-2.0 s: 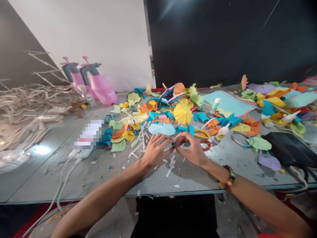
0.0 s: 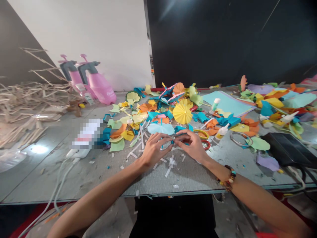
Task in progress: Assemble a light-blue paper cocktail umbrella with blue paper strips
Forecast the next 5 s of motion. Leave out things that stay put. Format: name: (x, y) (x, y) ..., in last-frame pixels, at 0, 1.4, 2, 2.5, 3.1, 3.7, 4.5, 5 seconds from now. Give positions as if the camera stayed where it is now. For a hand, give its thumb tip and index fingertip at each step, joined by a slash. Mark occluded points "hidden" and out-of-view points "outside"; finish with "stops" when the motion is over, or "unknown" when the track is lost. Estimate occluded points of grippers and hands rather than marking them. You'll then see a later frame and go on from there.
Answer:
left hand: (172, 145)/(173, 140) (171, 144)/(170, 141) (177, 151)/(172, 146) (174, 148)/(172, 146) (172, 145)/(172, 142) stops
right hand: (175, 142)/(177, 135) (173, 146)/(172, 137) (173, 143)/(173, 139) (171, 149)/(173, 139) (173, 146)/(175, 137) (173, 144)/(175, 136) (172, 146)/(175, 140) (173, 142)/(175, 140)

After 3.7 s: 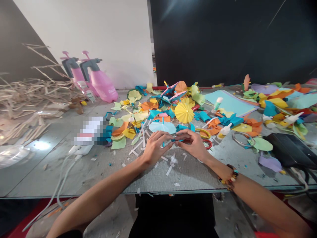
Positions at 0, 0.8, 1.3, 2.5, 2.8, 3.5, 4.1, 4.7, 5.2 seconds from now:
right hand: (175, 143)/(177, 135) (174, 145)/(176, 139) (175, 141)/(177, 139) (174, 144)/(174, 139) (176, 145)/(175, 142) (175, 147)/(175, 144) (177, 145)/(177, 142) (181, 147)/(176, 144) (180, 145)/(177, 143)

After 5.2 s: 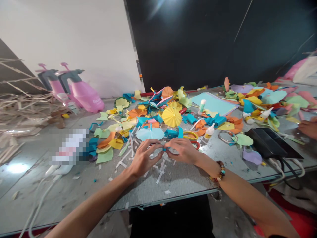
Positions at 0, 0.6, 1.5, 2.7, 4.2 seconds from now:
light-blue paper umbrella: (151, 134) (151, 134) (151, 134) (149, 133) (154, 126)
small rolled blue paper strip: (164, 149) (165, 149) (164, 145) (168, 146) (170, 144)
left hand: (162, 152)/(164, 147) (161, 152)/(165, 145) (161, 149)/(163, 144) (153, 142)/(153, 135) (150, 141)/(145, 131)
right hand: (167, 151)/(164, 149) (167, 150)/(165, 147) (166, 148)/(164, 144) (167, 147)/(168, 144) (169, 146)/(167, 142)

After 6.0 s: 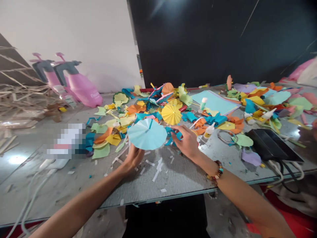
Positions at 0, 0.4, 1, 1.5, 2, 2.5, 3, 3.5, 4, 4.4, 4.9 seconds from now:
light-blue paper umbrella: (147, 134) (151, 138) (152, 140) (153, 140) (154, 140) (154, 141) (154, 142) (154, 142) stops
small rolled blue paper strip: (174, 132) (171, 131) (168, 132) (168, 132) stops
left hand: (149, 143)/(147, 136) (148, 146)/(148, 148) (150, 146)/(150, 151) (151, 145)/(153, 147) (151, 144)/(155, 144) (152, 144)/(154, 144) (150, 145)/(153, 147) (147, 147)/(151, 150) (145, 148)/(147, 151) stops

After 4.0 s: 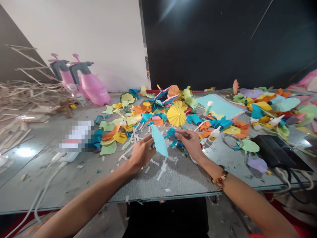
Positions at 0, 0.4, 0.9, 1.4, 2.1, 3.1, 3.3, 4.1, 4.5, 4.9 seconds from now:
left hand: (151, 147)/(153, 150) (151, 147)/(154, 150) (152, 147)/(153, 151) (150, 146)/(154, 148) (154, 144)/(154, 148) (152, 144)/(157, 144) (150, 146)/(155, 147) (152, 146)/(155, 146) (152, 146)/(155, 146) (153, 144)/(157, 143)

